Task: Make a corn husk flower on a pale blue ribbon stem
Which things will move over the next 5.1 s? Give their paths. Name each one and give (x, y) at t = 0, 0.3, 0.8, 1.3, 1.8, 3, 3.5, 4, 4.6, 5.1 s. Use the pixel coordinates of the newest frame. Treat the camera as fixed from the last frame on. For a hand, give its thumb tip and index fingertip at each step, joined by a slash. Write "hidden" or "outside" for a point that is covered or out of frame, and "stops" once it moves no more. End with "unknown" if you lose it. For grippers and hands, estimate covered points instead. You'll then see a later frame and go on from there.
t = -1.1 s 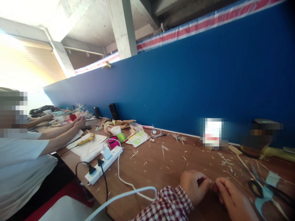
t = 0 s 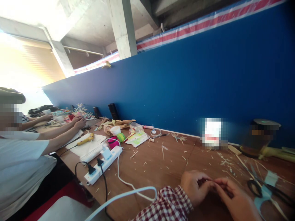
left hand: (214, 183)/(215, 181) (213, 183)/(217, 181) (211, 181)/(213, 181) (210, 180)/(212, 181) (211, 182)/(215, 179) (209, 181)/(211, 179) (209, 181)/(210, 180) (208, 179)/(204, 175) (212, 181)/(210, 176) (206, 176)/(206, 173)
right hand: (215, 183)/(215, 183) (214, 182)/(215, 182) (212, 184)/(212, 181) (212, 185)/(211, 183) (213, 187)/(211, 183) (216, 187)/(209, 182) (215, 189)/(210, 183) unknown

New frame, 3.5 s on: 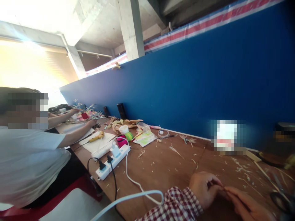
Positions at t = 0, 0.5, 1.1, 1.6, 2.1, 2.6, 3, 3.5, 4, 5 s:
pale blue ribbon: (288, 207) (288, 207) (288, 207) (288, 207) (288, 207) (288, 207) (288, 207) outside outside (232, 200)
left hand: (224, 188)/(225, 187) (221, 185)/(217, 181) (227, 187)/(224, 183) (220, 182)/(220, 179) (222, 187)/(216, 185) (215, 176)/(212, 178) (222, 180)/(221, 183) (222, 180)/(223, 187) (224, 180)/(224, 187) (234, 209)/(240, 201)

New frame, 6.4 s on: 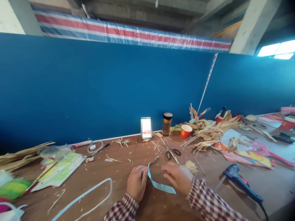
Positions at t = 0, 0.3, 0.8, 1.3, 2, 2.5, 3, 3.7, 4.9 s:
pale blue ribbon: (152, 182) (152, 182) (152, 182) (152, 182) (152, 180) (156, 183) (160, 190) (160, 197) (160, 197)
black-handled scissors: (170, 151) (170, 151) (170, 151) (170, 151) (169, 150) (168, 147) (173, 143) (178, 146) (178, 146)
small corn husk piece: (159, 135) (159, 135) (159, 135) (159, 135) (159, 135) (159, 135) (159, 135) (158, 135) (149, 171)
thin wooden stick: (170, 152) (170, 152) (170, 152) (170, 152) (170, 152) (167, 146) (173, 143) (181, 149) (181, 149)
left hand: (147, 170)/(151, 169) (147, 169)/(150, 169) (147, 170)/(149, 168) (147, 170)/(149, 168) (153, 177)/(155, 174) (158, 186)/(161, 179) (162, 190)/(166, 185) (156, 179)/(159, 181) (149, 170)/(149, 165)
right hand: (166, 174)/(162, 172) (170, 165)/(167, 163) (179, 154)/(178, 155) (176, 144)/(177, 146) (168, 147)/(170, 146) (167, 155)/(166, 151) (173, 150)/(173, 152) (159, 137)/(160, 135) (151, 168)/(152, 165)

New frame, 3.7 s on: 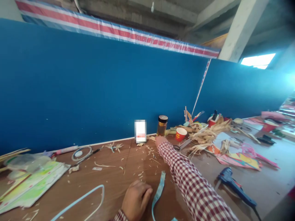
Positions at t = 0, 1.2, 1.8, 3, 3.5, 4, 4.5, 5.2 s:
small corn husk piece: (153, 139) (144, 181) (143, 177) (150, 179) (139, 173) (142, 175) (142, 173) (143, 176)
left hand: (150, 189)/(154, 191) (143, 179)/(143, 173) (141, 177)/(138, 165) (153, 191)/(153, 191) (141, 177)/(141, 176) (144, 179)/(145, 178) (143, 179)/(140, 172) (141, 177)/(141, 174)
right hand: (154, 141)/(155, 138) (146, 177)/(146, 173) (147, 174)/(146, 169) (151, 167)/(149, 171) (154, 163)/(152, 165) (146, 175)/(148, 175) (147, 175)/(148, 168) (147, 175)/(148, 168)

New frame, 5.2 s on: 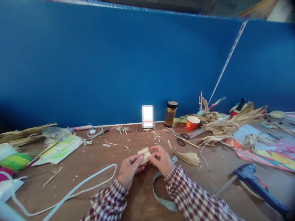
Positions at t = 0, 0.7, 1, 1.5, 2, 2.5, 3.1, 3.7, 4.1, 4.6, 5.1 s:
black-handled scissors: (179, 137) (179, 137) (179, 137) (179, 137) (179, 137) (179, 137) (179, 137) (179, 137) (179, 137) (177, 135) (175, 132)
small corn husk piece: (145, 155) (144, 155) (145, 155) (143, 160) (142, 160) (142, 161) (144, 161) (138, 155) stops
left hand: (143, 156)/(144, 155) (146, 161)/(143, 155) (147, 161)/(144, 155) (148, 164)/(140, 148) (150, 165)/(147, 156) (149, 167)/(147, 162) (149, 167)/(145, 155) (142, 158)/(141, 156) stops
right hand: (149, 156)/(151, 150) (148, 158)/(150, 151) (149, 157)/(151, 150) (151, 159)/(147, 149) (148, 160)/(147, 152) (148, 159)/(148, 151) (148, 156)/(150, 149) (181, 133)/(180, 132) (182, 137)/(181, 137) (178, 133)/(179, 130) (177, 134)/(177, 134)

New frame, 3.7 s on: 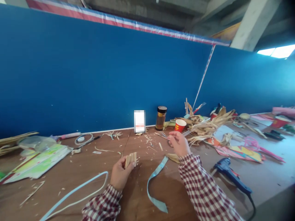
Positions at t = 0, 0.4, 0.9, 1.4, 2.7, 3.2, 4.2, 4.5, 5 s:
black-handled scissors: (168, 139) (168, 139) (167, 138) (165, 135) (142, 162) (139, 163) stops
small corn husk piece: (131, 160) (131, 160) (131, 160) (131, 160) (121, 154) (118, 154) stops
left hand: (135, 162)/(134, 160) (135, 162)/(134, 159) (136, 162)/(134, 159) (135, 162)/(134, 159) (127, 157)/(125, 153) (122, 156)/(121, 153) stops
right hand: (170, 136)/(169, 135) (171, 139)/(171, 139) (168, 136)/(169, 133) (167, 137)/(167, 137) (136, 170)/(135, 159) (142, 163)/(137, 169) stops

